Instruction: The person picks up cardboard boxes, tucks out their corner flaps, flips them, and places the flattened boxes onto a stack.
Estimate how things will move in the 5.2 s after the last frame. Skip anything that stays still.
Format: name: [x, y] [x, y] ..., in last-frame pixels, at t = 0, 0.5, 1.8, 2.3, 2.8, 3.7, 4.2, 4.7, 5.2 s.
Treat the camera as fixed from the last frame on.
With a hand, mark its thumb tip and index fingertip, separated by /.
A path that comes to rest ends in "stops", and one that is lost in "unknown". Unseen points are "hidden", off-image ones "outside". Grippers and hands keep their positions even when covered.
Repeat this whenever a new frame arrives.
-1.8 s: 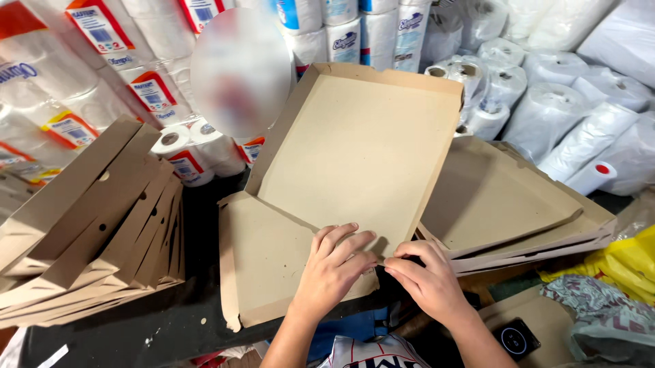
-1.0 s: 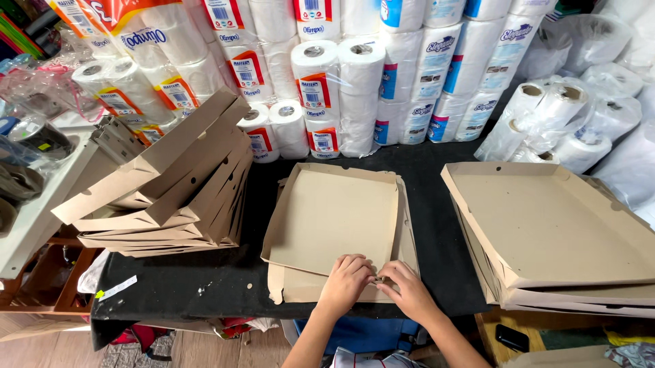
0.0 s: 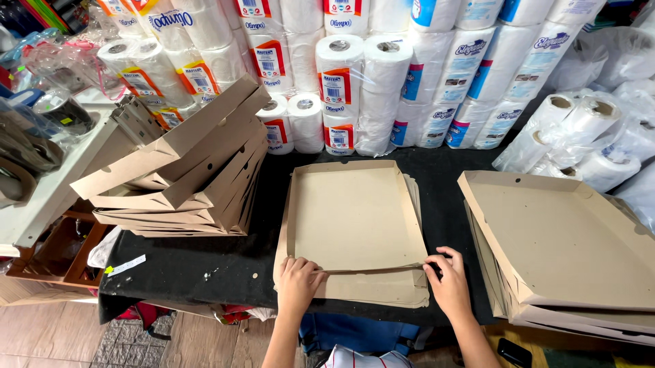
brown cardboard pizza box tray: [353, 218] [362, 215] [363, 220] [364, 224] [365, 229] [361, 225] [357, 221] [351, 226] [348, 234]
left hand: [323, 270]/[317, 273] [366, 282]/[365, 283] [362, 282]/[357, 285] [363, 287]/[353, 286] [328, 271]/[322, 272] [353, 302]/[348, 300] [346, 291]/[344, 292] [320, 283]/[324, 278] [291, 267]/[292, 267]
right hand: [426, 267]/[425, 263] [365, 296]/[360, 271] [373, 295]/[371, 293] [394, 296]/[386, 298] [437, 278]/[423, 281] [384, 276]/[385, 281] [362, 285]/[362, 284] [378, 290]/[381, 302] [402, 289]/[398, 297]

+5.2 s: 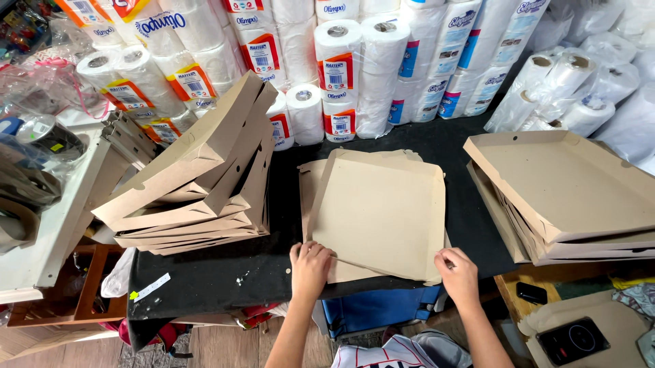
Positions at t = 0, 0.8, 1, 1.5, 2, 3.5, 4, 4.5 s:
brown cardboard pizza box tray: [377, 215] [385, 193] [386, 192] [383, 190] [386, 194] [416, 223] [403, 178] [374, 211]
left hand: [328, 257]/[330, 256] [384, 280]/[401, 269] [387, 263]/[387, 264] [384, 257]/[383, 262] [363, 253]/[359, 249] [331, 253]/[289, 232] [328, 240]/[305, 217] [315, 242]/[297, 233]
right hand: [438, 256]/[435, 264] [397, 266]/[396, 267] [401, 262]/[405, 265] [398, 270]/[406, 266] [428, 263]/[432, 258] [451, 227]/[449, 218] [452, 225]/[442, 212] [432, 233]/[442, 204]

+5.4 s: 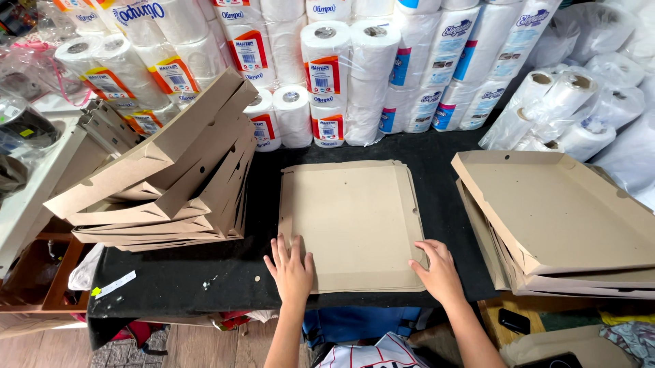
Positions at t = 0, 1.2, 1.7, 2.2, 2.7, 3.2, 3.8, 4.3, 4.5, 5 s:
brown cardboard pizza box tray: [553, 210] [567, 207] [469, 169] [389, 191] [359, 210] [363, 213] stops
left hand: [308, 255]/[298, 237] [521, 266]/[529, 258] [491, 277]/[482, 269] [420, 267]/[411, 264] [392, 275]/[385, 274] [365, 275]/[363, 269] [356, 274]/[349, 275] [354, 290]/[354, 293] [360, 285]/[358, 285] [366, 277]/[362, 278]
right hand: [412, 261]/[415, 245] [522, 277]/[535, 274] [492, 283]/[495, 279] [423, 272]/[424, 264] [400, 283]/[396, 278] [423, 282]/[423, 287] [386, 284]/[381, 271] [376, 290]/[382, 278] [382, 282]/[391, 273] [371, 298]/[379, 290]

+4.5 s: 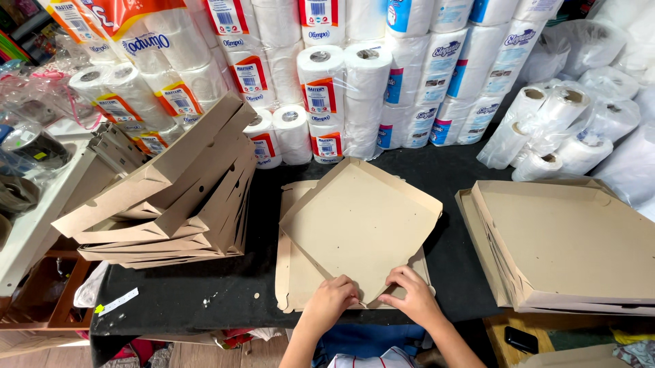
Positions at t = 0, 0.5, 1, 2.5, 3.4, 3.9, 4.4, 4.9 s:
left hand: [356, 299]/[354, 299] [363, 291]/[358, 291] [334, 283]/[338, 278] [356, 296]/[352, 298] [320, 278]/[318, 271] [342, 289]/[338, 291] [351, 305]/[351, 305] [346, 297]/[346, 298]
right hand: [378, 296]/[387, 287] [367, 312]/[375, 304] [417, 293]/[415, 294] [361, 311]/[363, 303] [411, 266]/[413, 276] [385, 276]/[381, 265] [364, 300]/[373, 296] [363, 299]/[369, 294]

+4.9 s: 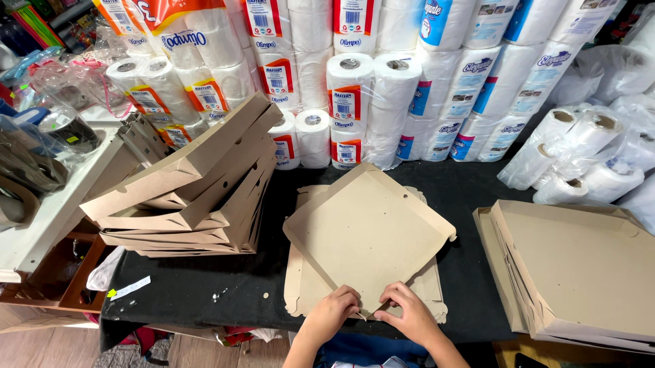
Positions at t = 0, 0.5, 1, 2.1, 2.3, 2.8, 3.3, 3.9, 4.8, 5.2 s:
brown cardboard pizza box tray: [368, 235] [368, 235] [368, 236] [371, 253] [374, 260] [425, 298] [372, 218] [361, 247] [361, 247] [355, 249]
left hand: [357, 306]/[356, 308] [358, 302]/[357, 307] [361, 304]/[356, 307] [312, 272]/[317, 270] [309, 282]/[314, 277] [302, 278]/[284, 243] [296, 264]/[284, 272] [302, 271]/[287, 272] [339, 284]/[327, 260] [371, 299]/[364, 271]
right hand: [374, 311]/[380, 306] [374, 315]/[375, 313] [388, 318]/[390, 315] [444, 280]/[443, 263] [455, 276]/[447, 271] [491, 275]/[466, 263] [451, 257]/[455, 238] [417, 282]/[422, 256] [406, 298]/[416, 272] [406, 298]/[414, 274]

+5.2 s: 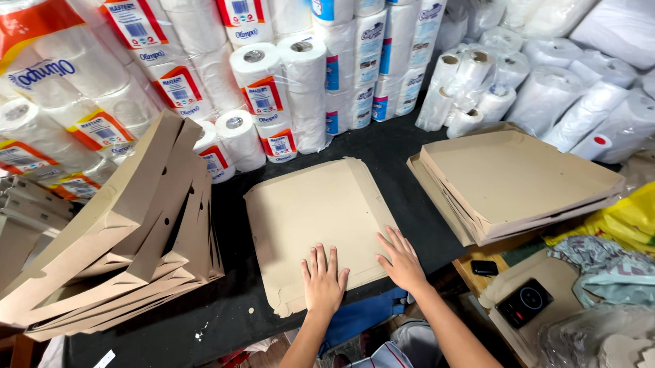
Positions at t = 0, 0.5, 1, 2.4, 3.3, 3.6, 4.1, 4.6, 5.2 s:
brown cardboard pizza box tray: [517, 176] [517, 176] [517, 176] [524, 134] [331, 228] [327, 227] [329, 218] [323, 217] [321, 223]
left hand: [347, 269]/[333, 247] [376, 278]/[376, 256] [408, 264]/[417, 254] [472, 228]/[479, 230] [377, 267]/[373, 269] [373, 267]/[369, 269] [329, 276]/[326, 273] [334, 274]/[328, 282] [345, 283]/[343, 289]
right hand: [376, 255]/[376, 232] [382, 270]/[380, 252] [415, 275]/[416, 260] [477, 244]/[481, 237] [386, 276]/[382, 272] [384, 278]/[387, 281] [402, 253]/[405, 258] [356, 284]/[337, 272] [354, 283]/[353, 262]

